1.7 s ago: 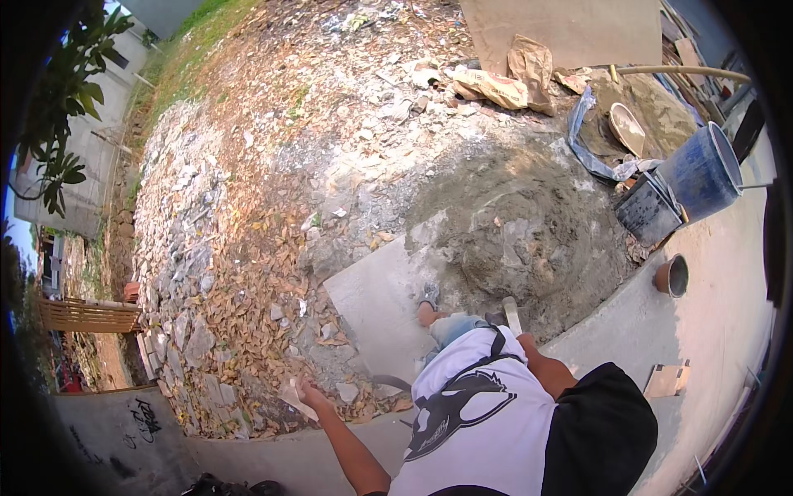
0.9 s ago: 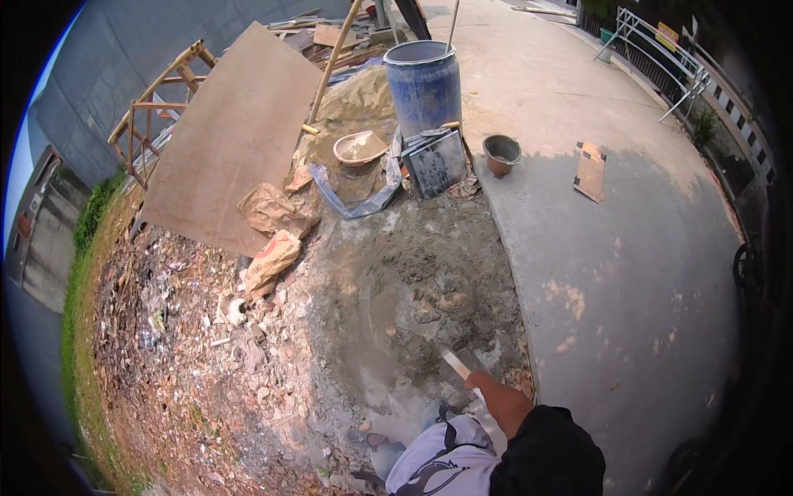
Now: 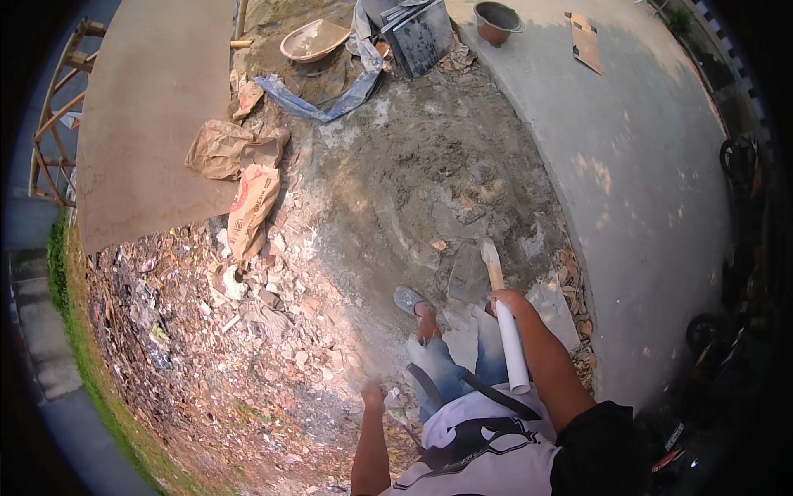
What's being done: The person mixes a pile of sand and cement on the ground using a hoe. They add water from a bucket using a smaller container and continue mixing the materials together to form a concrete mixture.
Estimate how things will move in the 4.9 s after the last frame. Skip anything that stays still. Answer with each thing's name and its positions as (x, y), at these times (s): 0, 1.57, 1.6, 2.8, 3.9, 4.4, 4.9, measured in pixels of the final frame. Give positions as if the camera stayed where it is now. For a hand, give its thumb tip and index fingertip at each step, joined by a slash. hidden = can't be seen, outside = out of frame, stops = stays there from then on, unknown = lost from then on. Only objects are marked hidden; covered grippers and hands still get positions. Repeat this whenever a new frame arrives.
hoe with wooden and white handle: (498, 285) (519, 293) (520, 285) (499, 276) (448, 182) (444, 166) (414, 176)
left hand: (377, 375)/(378, 375) (456, 347)/(454, 342) (485, 356)/(484, 351) (491, 361)/(484, 360) (475, 269)/(468, 272) (476, 242)/(469, 244) (457, 249)/(455, 254)
right hand: (487, 297)/(492, 303) (508, 307)/(512, 308) (510, 299)/(514, 301) (488, 249)/(491, 251) (440, 195)/(445, 191) (437, 179)/(442, 177) (412, 192)/(417, 188)

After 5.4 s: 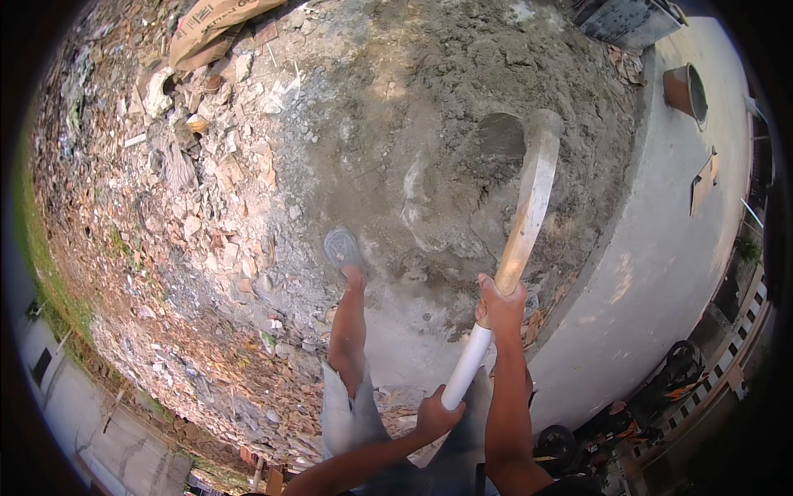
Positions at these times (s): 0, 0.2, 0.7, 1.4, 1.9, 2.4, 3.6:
hoe with wooden and white handle: (511, 267) (488, 205) (563, 264) (559, 280) (562, 331) (508, 313) (486, 309)
left hand: (463, 402)/(451, 391) (462, 345)/(450, 341) (490, 373)/(479, 363) (489, 391)/(476, 381) (448, 424)/(439, 408) (429, 402)/(417, 390) (438, 381)/(431, 371)
right hand: (482, 275)/(489, 282) (464, 216)/(470, 220) (546, 271)/(548, 276) (545, 285)/(547, 288) (556, 321)/(556, 325) (522, 287)/(521, 292) (479, 290)/(484, 294)

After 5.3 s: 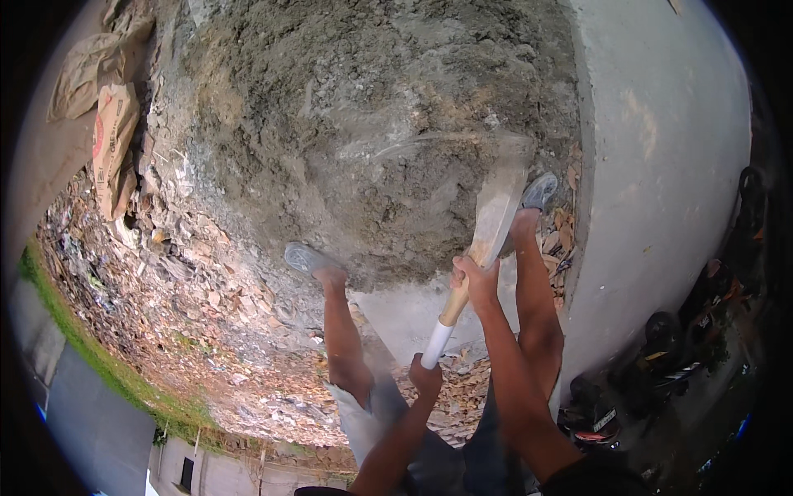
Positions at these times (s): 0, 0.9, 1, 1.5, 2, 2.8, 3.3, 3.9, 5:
hoe with wooden and white handle: (472, 270) (551, 223) (553, 201) (524, 241) (487, 255) (541, 134) (515, 242) (508, 241) (520, 224)
left hand: (434, 360)/(426, 358) (461, 327)/(449, 317) (459, 318)/(445, 309) (444, 355)/(429, 349) (469, 373)/(456, 369) (484, 270)/(466, 263) (451, 355)/(436, 351) (466, 363)/(454, 360) (401, 331)/(390, 322)
right hand: (456, 262)/(463, 258) (564, 175)/(566, 184) (564, 157)/(565, 164) (522, 203)/(526, 208) (458, 232)/(467, 232) (541, 71)/(541, 77) (483, 219)/(490, 213) (499, 218)/(502, 219) (528, 179)/(529, 187)

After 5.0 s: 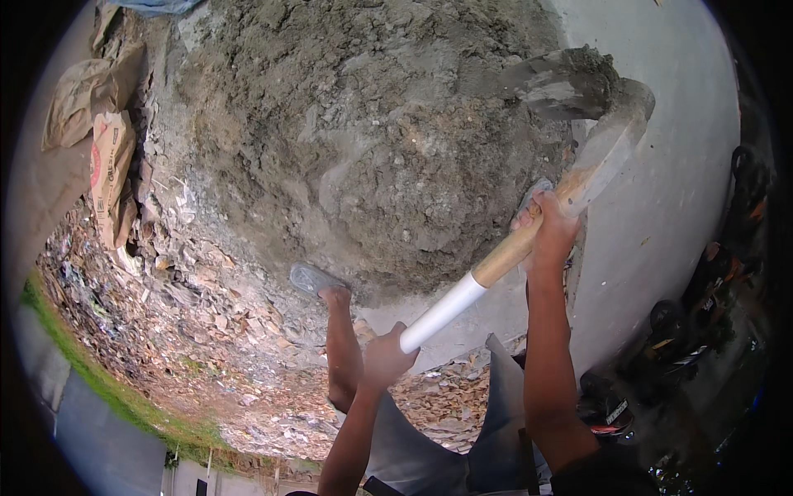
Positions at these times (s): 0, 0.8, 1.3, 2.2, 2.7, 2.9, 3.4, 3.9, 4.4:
hoe with wooden and white handle: (527, 236) (542, 35) (493, 136) (429, 288) (606, 202) (621, 176) (567, 175) (663, 155) (510, 260)
left hand: (415, 345)/(404, 337) (574, 178)/(569, 184) (514, 290)/(509, 292) (331, 338)/(325, 334) (493, 317)/(485, 305) (522, 295)/(511, 292) (510, 272)/(496, 264) (643, 225)/(630, 218) (407, 371)/(401, 342)
right hand: (534, 192)/(535, 199) (519, 42)/(522, 43) (474, 156)/(480, 159) (399, 272)/(410, 273) (625, 203)/(621, 205) (640, 172)/(632, 176) (556, 175)/(556, 182) (643, 151)/(640, 154) (482, 254)/(494, 254)

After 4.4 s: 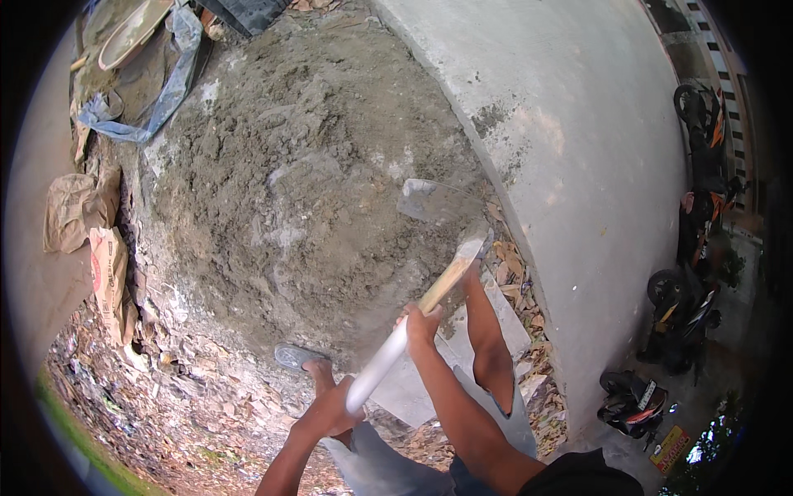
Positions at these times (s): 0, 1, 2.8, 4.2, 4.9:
hoe with wooden and white handle: (429, 303) (463, 231) (423, 120) (431, 340) (367, 339)
left hand: (360, 410)/(351, 389) (405, 366)/(393, 346) (472, 251)/(466, 244) (365, 437)/(359, 423) (350, 442)/(332, 435)
right hand: (406, 305)/(423, 302) (448, 234)/(453, 238) (403, 140)/(409, 140) (401, 311)/(405, 312) (359, 304)/(363, 310)

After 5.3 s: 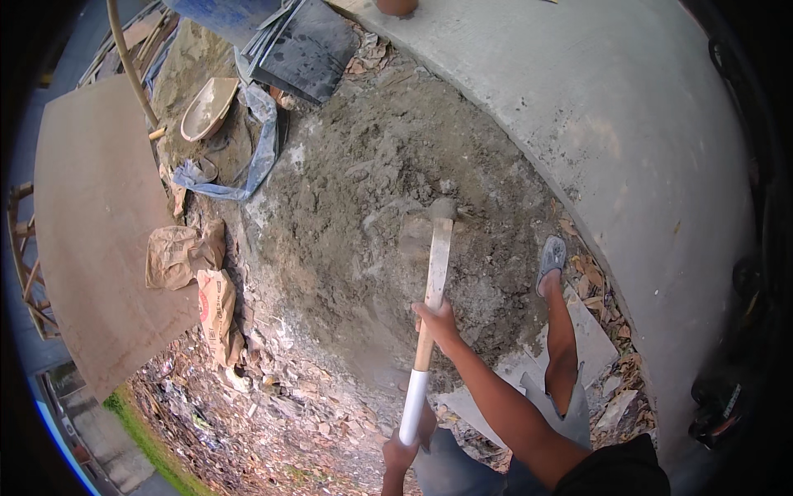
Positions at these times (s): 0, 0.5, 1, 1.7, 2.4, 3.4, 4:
hoe with wooden and white handle: (431, 310) (384, 244) (397, 226) (393, 232) stops
small cement-stained bucket: (396, 6) (396, 6) (396, 6) (396, 6) (396, 6) outside hidden
left hand: (421, 434)/(405, 431) (397, 300)/(376, 313) (408, 289)/(384, 274) (430, 269)/(376, 290) outside/(158, 19) outside/(178, 13) outside/(190, 11)
right hand: (418, 307)/(425, 306) (628, 290)/(625, 289) (681, 283)/(674, 288) (621, 33)/(618, 40) outside outside unknown

